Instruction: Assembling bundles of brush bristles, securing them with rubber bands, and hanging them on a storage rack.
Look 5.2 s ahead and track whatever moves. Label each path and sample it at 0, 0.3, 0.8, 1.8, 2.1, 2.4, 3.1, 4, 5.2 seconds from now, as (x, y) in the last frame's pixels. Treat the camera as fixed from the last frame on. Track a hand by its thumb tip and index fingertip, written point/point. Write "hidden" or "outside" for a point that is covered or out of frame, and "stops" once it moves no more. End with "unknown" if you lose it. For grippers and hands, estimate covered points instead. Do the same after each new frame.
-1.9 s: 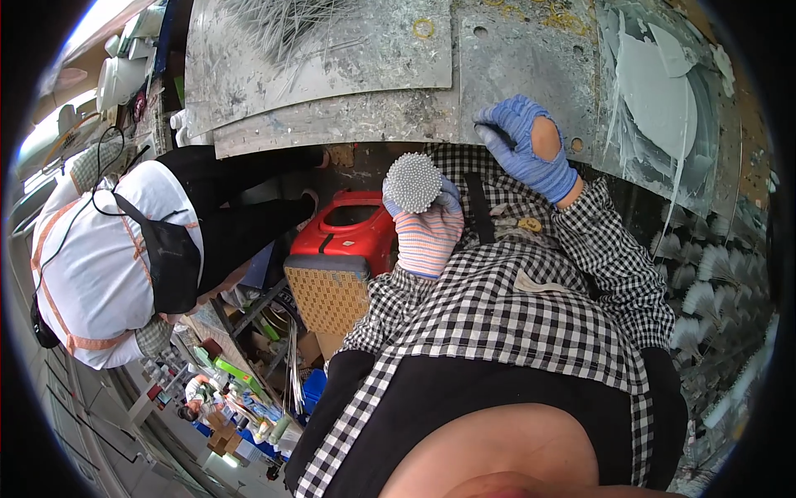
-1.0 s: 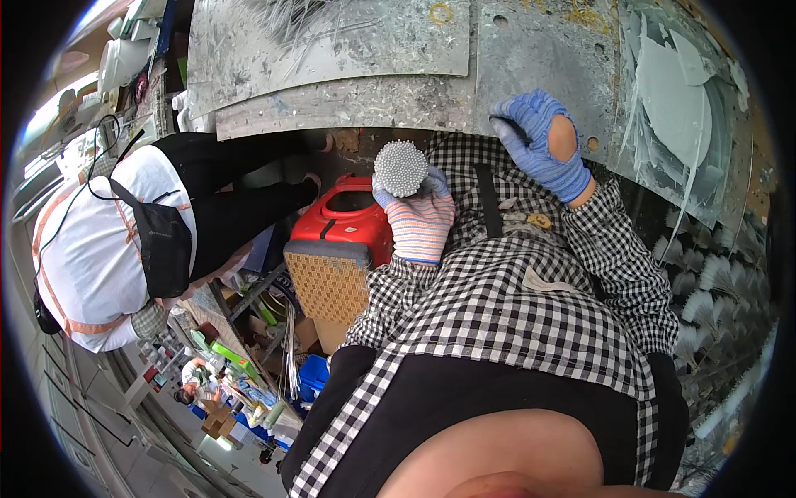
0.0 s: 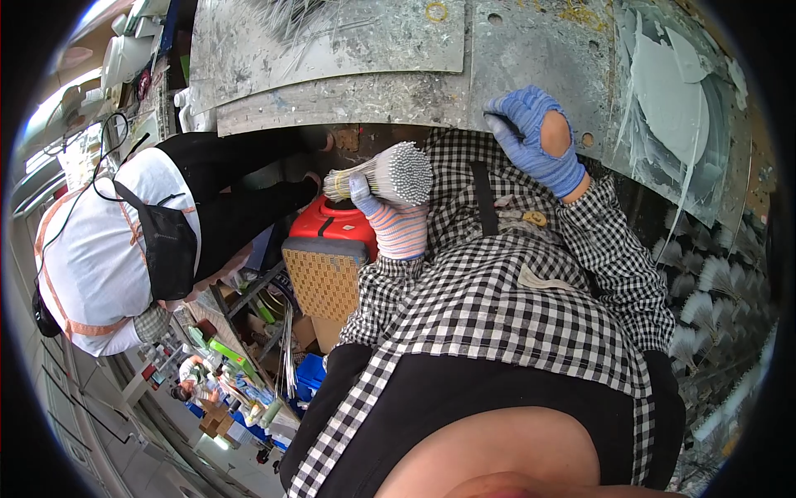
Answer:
rubber-banded bundle of gray bristles: (379, 177) (373, 167) (578, 107) hidden hidden hidden hidden hidden hidden
left hand: (349, 176)/(383, 152) (374, 159)/(384, 135) (601, 134)/(609, 100) unknown
right hand: (494, 121)/(496, 110) (496, 116)/(497, 103) (587, 83)/outside unknown

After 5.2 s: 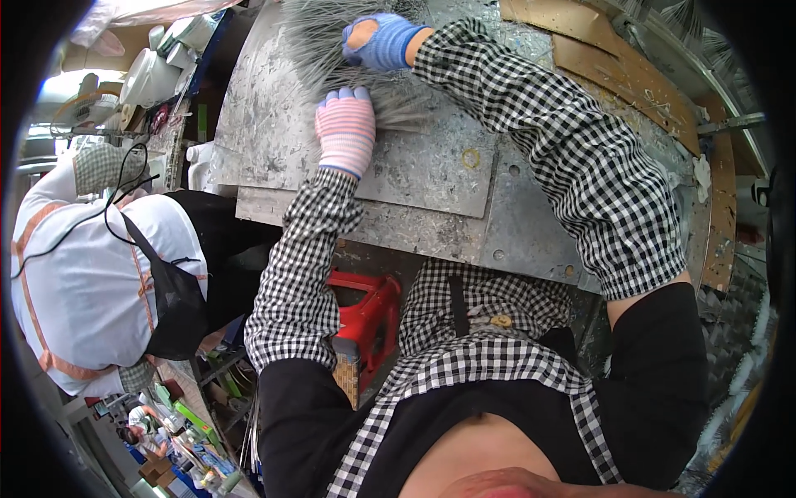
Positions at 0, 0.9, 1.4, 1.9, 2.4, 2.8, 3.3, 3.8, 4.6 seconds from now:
loose bundle of gray bristles: (371, 110) (364, 155) (365, 167) (370, 196) (372, 208) (381, 122) (406, 131) (362, 293) (458, 284)
left hand: (357, 107)/(354, 99) (350, 156)/(358, 128) (356, 166)/(360, 145) (360, 194)/(365, 177) (364, 203)/(371, 187) (416, 161)/(409, 129) (431, 132)/(429, 101) (377, 301)/(376, 261) (476, 293)/(487, 269)
right hand: (358, 55)/(353, 50) (367, 88)/(361, 81) (362, 132)/(353, 121) (364, 154)/(353, 143) (373, 94)/(368, 90) (534, 25)/(458, 28) (521, 154)/(508, 135) (413, 268)/(389, 267) (499, 311)/(488, 301)

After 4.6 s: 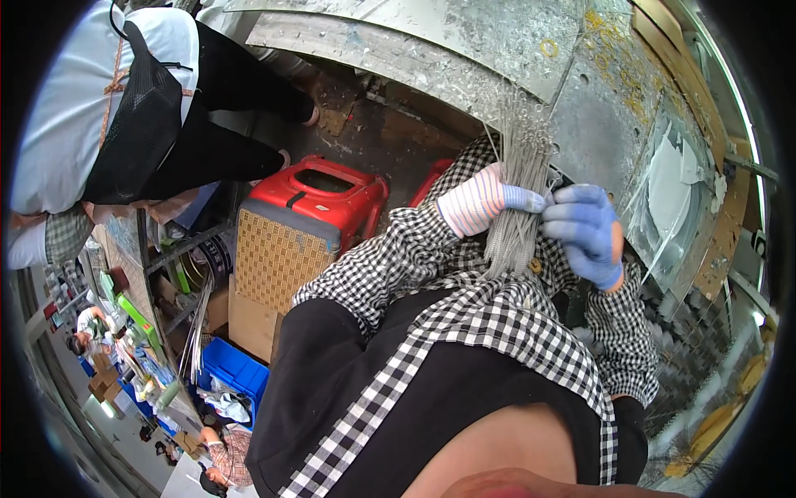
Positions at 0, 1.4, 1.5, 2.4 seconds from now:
loose bundle of gray bristles: (520, 187) hidden hidden (633, 94)
left hand: (543, 203)/(552, 183) (586, 189)/(594, 147) (609, 174)/(615, 137) (641, 126)/(639, 95)
right hand: (563, 234)/(557, 216) (643, 192)/(648, 106) (621, 144)/(625, 68) (643, 157)/(707, 70)

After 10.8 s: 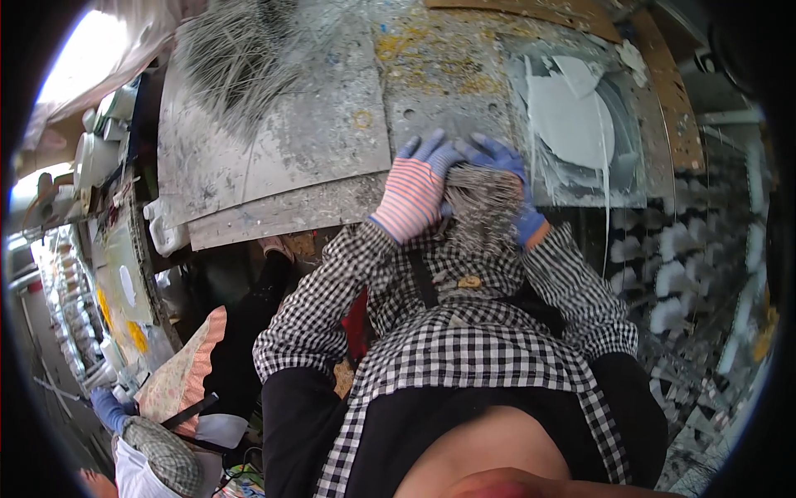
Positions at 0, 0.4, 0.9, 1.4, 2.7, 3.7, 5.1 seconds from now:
loose bundle of gray bristles: (479, 199) (468, 184) (455, 217) (456, 212) (469, 220) (468, 226) hidden
left hand: (457, 199)/(461, 153) (465, 209)/(459, 165) (450, 262)/(447, 243) (451, 257)/(448, 252) (490, 286)/(470, 235) (467, 294)/(458, 250) (377, 144)/(394, 116)
right hand: (470, 170)/(462, 145) (463, 211)/(466, 161) (465, 266)/(452, 246) (472, 257)/(467, 248) (456, 275)/(451, 237) (459, 276)/(457, 269) (382, 210)/(342, 144)

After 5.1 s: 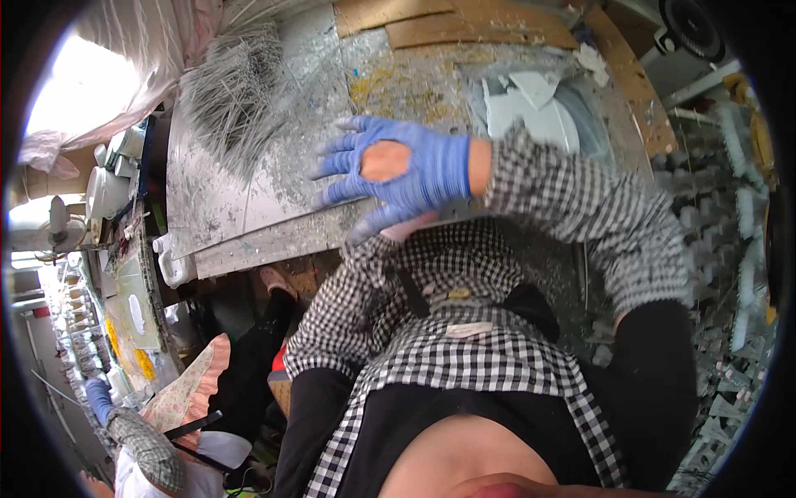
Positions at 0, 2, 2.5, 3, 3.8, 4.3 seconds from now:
loose bundle of gray bristles: hidden (442, 231) (472, 285) (446, 234) (452, 237) (465, 245)
left hand: (356, 179)/(370, 151) (373, 287)/(337, 255) (382, 278)/(372, 265) (401, 273)/(398, 266) (411, 253)/(383, 229) (447, 289)/(427, 244)
right hand: (346, 230)/(311, 177) (444, 285)/(438, 264) (452, 299)/(447, 270) (438, 283)/(434, 270) (442, 288)/(436, 261) (442, 289)/(438, 262)

